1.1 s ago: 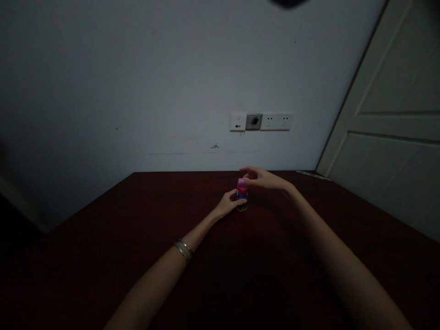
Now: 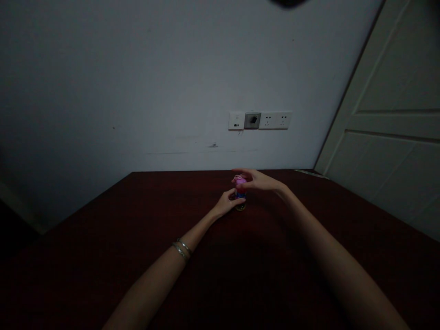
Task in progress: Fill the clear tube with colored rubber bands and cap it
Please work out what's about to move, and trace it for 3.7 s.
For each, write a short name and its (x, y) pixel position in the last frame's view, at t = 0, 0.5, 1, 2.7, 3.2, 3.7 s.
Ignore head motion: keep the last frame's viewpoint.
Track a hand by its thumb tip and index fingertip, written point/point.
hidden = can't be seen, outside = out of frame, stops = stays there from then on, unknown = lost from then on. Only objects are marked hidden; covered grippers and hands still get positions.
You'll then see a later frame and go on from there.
clear tube of colored rubber bands with pink cap: (241, 194) (240, 195) (240, 194) (308, 187) stops
left hand: (246, 201)/(245, 192) (246, 201)/(245, 193) (244, 201)/(245, 194) (230, 202)/(236, 201) stops
right hand: (239, 188)/(231, 172) (242, 188)/(235, 175) (244, 193)/(238, 172) (306, 188)/(305, 184) (307, 189)/(305, 182) (325, 191)/(324, 188)

